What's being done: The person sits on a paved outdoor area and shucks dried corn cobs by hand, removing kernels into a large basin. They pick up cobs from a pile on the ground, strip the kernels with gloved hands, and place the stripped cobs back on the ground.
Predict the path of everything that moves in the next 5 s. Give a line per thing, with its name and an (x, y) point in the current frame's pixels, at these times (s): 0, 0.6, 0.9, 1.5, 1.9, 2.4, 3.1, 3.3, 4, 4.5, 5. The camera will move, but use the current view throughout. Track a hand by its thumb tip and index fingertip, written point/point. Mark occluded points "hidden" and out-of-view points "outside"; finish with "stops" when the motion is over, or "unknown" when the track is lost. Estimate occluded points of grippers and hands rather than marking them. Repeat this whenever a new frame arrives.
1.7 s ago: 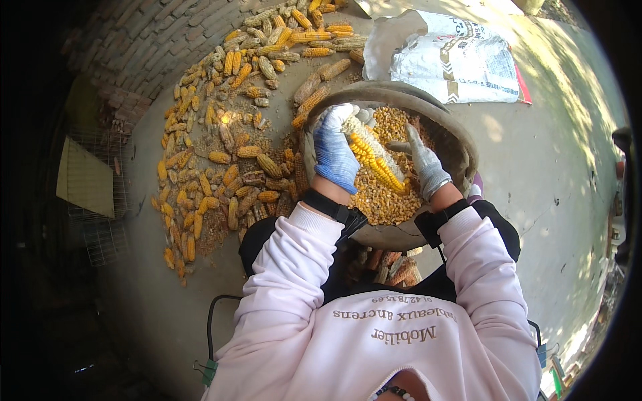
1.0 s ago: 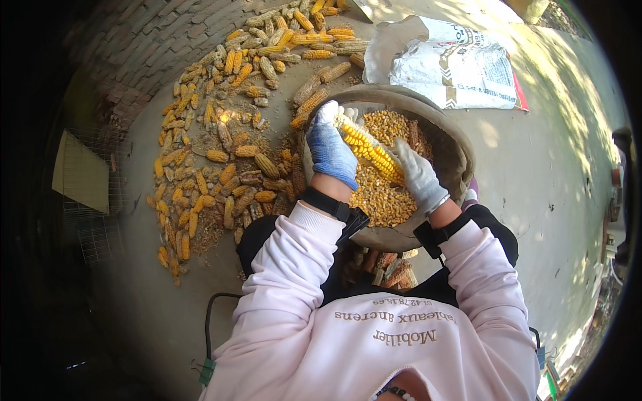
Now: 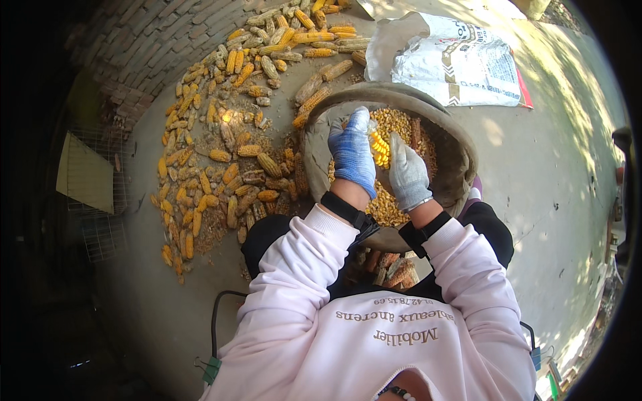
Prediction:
long yellow corn cob with white core: (376, 146) (387, 145) (385, 149) (382, 153) (374, 159) (380, 165) (362, 156) (352, 149) (352, 150) (345, 140) (341, 143)
left hand: (360, 108)/(359, 111) (386, 118)/(382, 118) (389, 128)/(385, 126) (380, 126)/(373, 123) (369, 131)/(365, 131) (387, 144)/(383, 137) (344, 127)/(341, 119) (316, 119)/(313, 112) (317, 116)/(315, 114) (306, 102)/(323, 100) (310, 104)/(321, 105)
right hand: (392, 141)/(391, 149) (386, 134)/(387, 140) (394, 132)/(385, 140) (391, 138)/(387, 142) (385, 134)/(386, 144) (390, 131)/(383, 150) (399, 128)/(388, 144) (420, 124)/(405, 130) (406, 130)/(394, 142) (387, 159)/(385, 146) (397, 141)/(384, 160)

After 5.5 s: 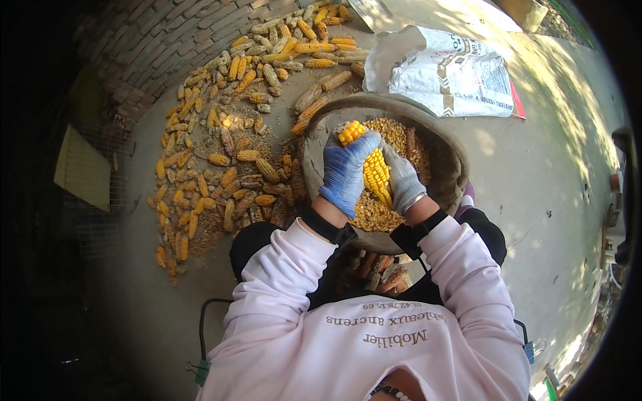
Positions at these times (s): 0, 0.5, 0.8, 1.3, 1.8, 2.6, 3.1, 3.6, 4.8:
long yellow corn cob with white core: (369, 160) (383, 166) (385, 159) (375, 156) (383, 161) (378, 150) (369, 147) stops
left hand: (374, 133)/(369, 130) (396, 144)/(391, 139) (402, 143)/(393, 123) (376, 122)/(377, 122) (395, 134)/(392, 134) (382, 122)/(380, 121) (364, 112)/(359, 112) (368, 120)/(351, 112) (369, 120)/(361, 117)
right hand: (381, 140)/(374, 154) (376, 139)/(375, 143) (392, 130)/(381, 122) (395, 129)/(380, 136) (387, 140)/(384, 135) (390, 132)/(382, 148) (396, 131)/(383, 142) (387, 141)/(379, 156) (396, 139)/(384, 151)

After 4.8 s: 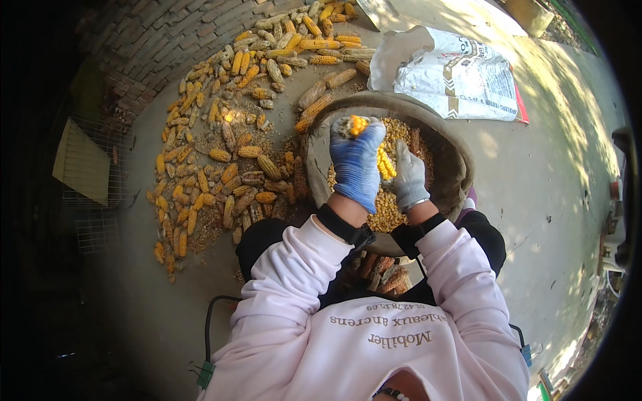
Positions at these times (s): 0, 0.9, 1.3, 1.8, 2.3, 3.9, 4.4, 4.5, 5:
long yellow corn cob with white core: (376, 150) (364, 153) (368, 162) (393, 159) (392, 191) (387, 194) (385, 194) (386, 190) (380, 194)
left hand: (377, 121)/(368, 117) (323, 111)/(330, 115) (362, 122)/(368, 116) (406, 176)/(404, 164) (406, 210)/(406, 206) (390, 218)/(398, 214) (393, 214)/(389, 217) (392, 213)/(387, 213) (388, 215)/(385, 210)
right hand: (402, 140)/(388, 151) (410, 146)/(397, 170) (385, 169)/(381, 142) (394, 159)/(391, 150) (417, 139)/(408, 132) (424, 135)/(411, 137) (415, 134)/(406, 141) (411, 134)/(403, 140) (400, 145)/(401, 140)

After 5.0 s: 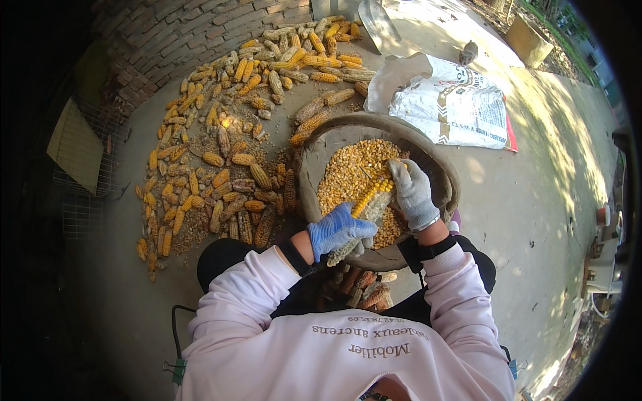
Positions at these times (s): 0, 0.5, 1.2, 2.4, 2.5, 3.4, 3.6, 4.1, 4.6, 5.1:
long yellow corn cob with white core: (368, 210) (367, 204) (373, 201) (364, 203) (360, 203) (386, 187) (384, 185) (384, 193) (380, 188) (378, 187)
left hand: (374, 230)/(371, 226) (372, 224)/(366, 215) (373, 222)/(363, 201) (357, 224)/(353, 196) (360, 226)/(357, 211) (384, 226)/(369, 207) (389, 226)/(383, 215) (384, 228)/(376, 216) (383, 220)/(378, 216) (381, 217)/(376, 218)
right hand: (390, 165)/(392, 160) (386, 165)/(391, 154) (389, 161)/(389, 161) (390, 162)/(388, 173) (392, 163)/(388, 174) (402, 158)/(394, 152) (401, 157)/(397, 151) (401, 155)/(399, 148) (391, 157)/(391, 150) (383, 164)/(383, 155)

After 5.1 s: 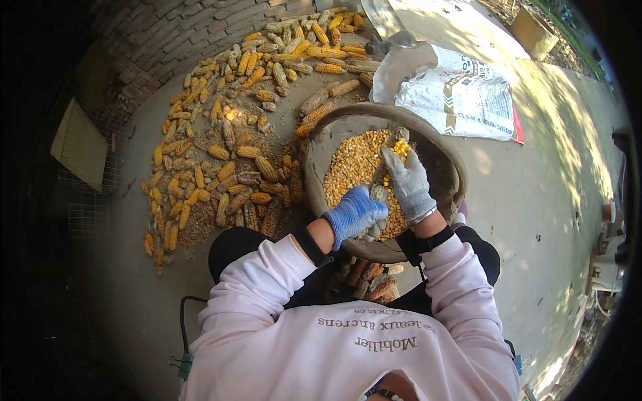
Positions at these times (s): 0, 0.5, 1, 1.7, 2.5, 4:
long yellow corn cob with white core: (384, 177) (386, 177) (384, 179) (385, 189) (353, 284) (353, 284)
large basket with handle: (385, 182) (385, 182) (385, 182) (385, 182) (384, 187) (387, 196)
left hand: (388, 208)/(383, 209) (388, 206)/(381, 198) (378, 213)/(363, 192) (383, 222)/(377, 211) (377, 256)/(364, 240) (280, 194)/(282, 195)
right hand: (389, 154)/(389, 146) (384, 165)/(397, 154) (391, 149)/(400, 166) (413, 142)/(404, 152) (435, 157)/(426, 160) (435, 135)/(430, 133)

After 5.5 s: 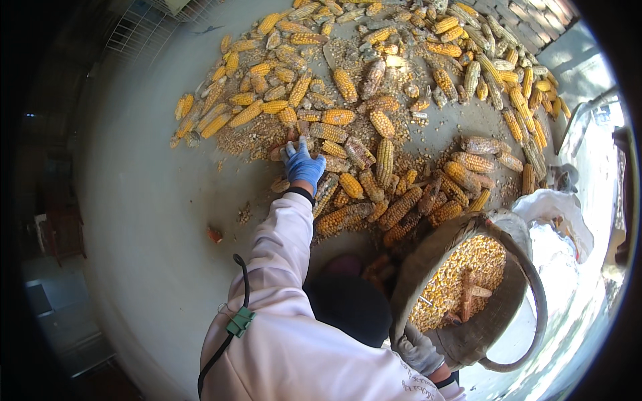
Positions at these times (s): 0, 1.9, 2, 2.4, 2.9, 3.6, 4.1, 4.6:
short orange corn cob: (298, 143) (424, 216) (459, 252) (494, 370) (472, 336) (465, 335) (470, 334) (463, 335)
left hand: (321, 155)/(300, 137) (421, 236)/(456, 183) (450, 271)/(507, 225) (473, 380)/(523, 343) (460, 353)/(484, 315) (459, 352)/(492, 318) (465, 354)/(492, 323) (450, 348)/(476, 315)
right hand: (397, 342)/(399, 316) (442, 320)/(445, 304) (464, 327)/(475, 297) (510, 381)/(514, 353) (494, 331)/(475, 323) (484, 327)/(473, 315) (484, 331)/(477, 317) (479, 332)/(470, 324)

